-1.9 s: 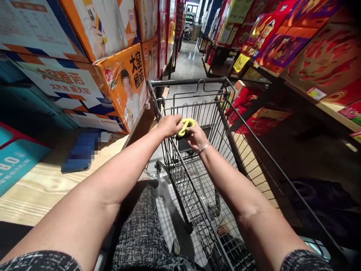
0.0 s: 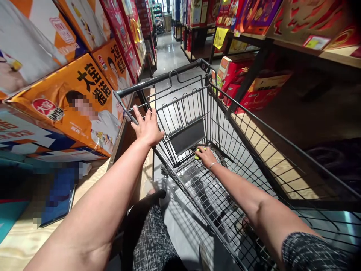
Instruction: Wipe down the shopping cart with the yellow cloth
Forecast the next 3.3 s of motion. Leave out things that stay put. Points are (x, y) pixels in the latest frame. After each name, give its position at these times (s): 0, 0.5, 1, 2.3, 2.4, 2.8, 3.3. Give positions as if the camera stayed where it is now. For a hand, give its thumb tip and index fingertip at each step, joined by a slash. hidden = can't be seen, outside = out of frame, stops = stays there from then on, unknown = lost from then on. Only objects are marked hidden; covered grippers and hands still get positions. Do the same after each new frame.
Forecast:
yellow cloth: (198, 153) (197, 114) (211, 103) (180, 164) (178, 156) (180, 167) (225, 159)
black wire shopping cart: (212, 158) (213, 156) (214, 154) (217, 165) (215, 160) (218, 160) (216, 156)
left hand: (164, 132)/(155, 108) (166, 133)/(156, 108) (168, 133)/(157, 108) (166, 125)/(155, 102) (164, 124)/(154, 102) (164, 112)/(159, 101) (171, 104)/(164, 101)
right hand: (201, 154)/(194, 151) (199, 122)/(196, 112) (214, 108)/(208, 105) (174, 170)/(174, 165) (173, 163)/(173, 156) (181, 176)/(176, 164) (224, 161)/(220, 161)

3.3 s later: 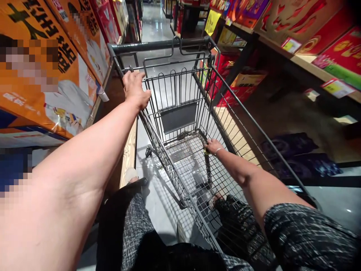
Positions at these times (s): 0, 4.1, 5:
yellow cloth: (206, 147) (181, 186) (192, 175)
black wire shopping cart: (200, 143) (196, 148) (188, 146)
left hand: (157, 84)/(149, 80) (161, 109)/(166, 109) (167, 129)/(165, 118)
right hand: (205, 149)/(202, 149) (180, 191)/(178, 183) (184, 179)/(185, 172)

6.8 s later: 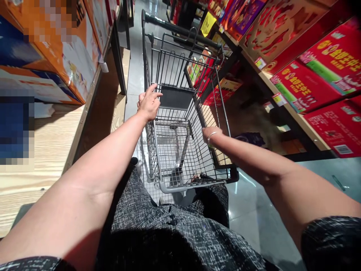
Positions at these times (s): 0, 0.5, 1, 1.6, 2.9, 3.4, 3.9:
left hand: (163, 99)/(166, 94) (161, 104)/(167, 99) (159, 106)/(165, 103) (160, 106)/(164, 102) (163, 104)/(165, 103) (162, 107)/(167, 104) (161, 107)/(166, 105)

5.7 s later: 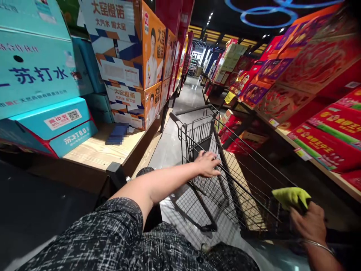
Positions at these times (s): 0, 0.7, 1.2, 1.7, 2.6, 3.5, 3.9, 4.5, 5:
yellow cloth: (292, 199) (249, 163) (233, 167) (227, 168) (210, 169) (198, 161) (204, 175) (242, 168) (231, 164)
black wire shopping cart: (223, 169) (229, 161) (243, 173) (255, 179) (260, 179) (249, 175) (246, 172) (237, 170) (222, 162)
left hand: (220, 171)/(220, 160) (191, 145)/(192, 138) (190, 160)/(195, 157) (199, 174)/(199, 160) (189, 144)/(197, 137) (202, 148)/(201, 146) (201, 157)/(203, 152) (195, 146)/(193, 146) (180, 142)/(177, 142)
right hand: (286, 206)/(299, 206) (245, 166)/(253, 164) (230, 171)/(237, 163) unknown

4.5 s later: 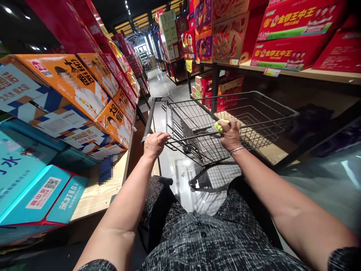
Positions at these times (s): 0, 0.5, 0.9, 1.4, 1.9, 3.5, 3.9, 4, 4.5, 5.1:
yellow cloth: (222, 126) (211, 129) (195, 127) (166, 139) (179, 134) (166, 154) (187, 153) (192, 153) (191, 146) (173, 131)
black wire shopping cart: (214, 132) (200, 133) (181, 135) (184, 133) (186, 134) (180, 128) stops
left hand: (169, 137)/(169, 137) (155, 143)/(154, 144) (151, 146)/(148, 148) (150, 141)/(146, 147) (167, 147)/(164, 144) (172, 132)/(168, 139) (172, 141)/(168, 137) (170, 143)/(168, 137) (163, 144)/(162, 139) (163, 144)/(162, 137)
right hand: (221, 133)/(215, 124) (210, 134)/(205, 127) (198, 132)/(191, 124) (172, 142)/(162, 136) (183, 138)/(175, 130) (170, 162)/(164, 161) (195, 158)/(193, 158) (194, 156)/(190, 156) (194, 151)/(189, 151) (177, 134)/(170, 129)

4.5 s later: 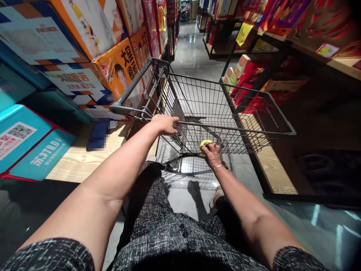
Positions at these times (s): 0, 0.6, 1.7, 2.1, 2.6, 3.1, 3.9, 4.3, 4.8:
yellow cloth: (206, 144) (197, 121) (270, 128) (271, 136) (277, 140) (266, 143) (214, 159) (237, 138) (221, 158)
black wire shopping cart: (206, 117) (204, 118) (206, 120) (210, 121) (211, 122) (216, 121) (215, 124) (214, 122) (217, 123)
left hand: (177, 132)/(177, 124) (177, 131)/(178, 121) (204, 135)/(205, 127) (201, 134)/(202, 130) (209, 138)/(206, 131) (202, 133)/(208, 125) (196, 128)/(211, 123) stops
right hand: (207, 150)/(200, 148) (201, 126)/(195, 117) (263, 135)/(269, 122) (265, 143)/(274, 130) (270, 146)/(280, 133) (260, 148)/(268, 134) (211, 164)/(207, 164) (231, 149)/(223, 145) (225, 166)/(216, 161)

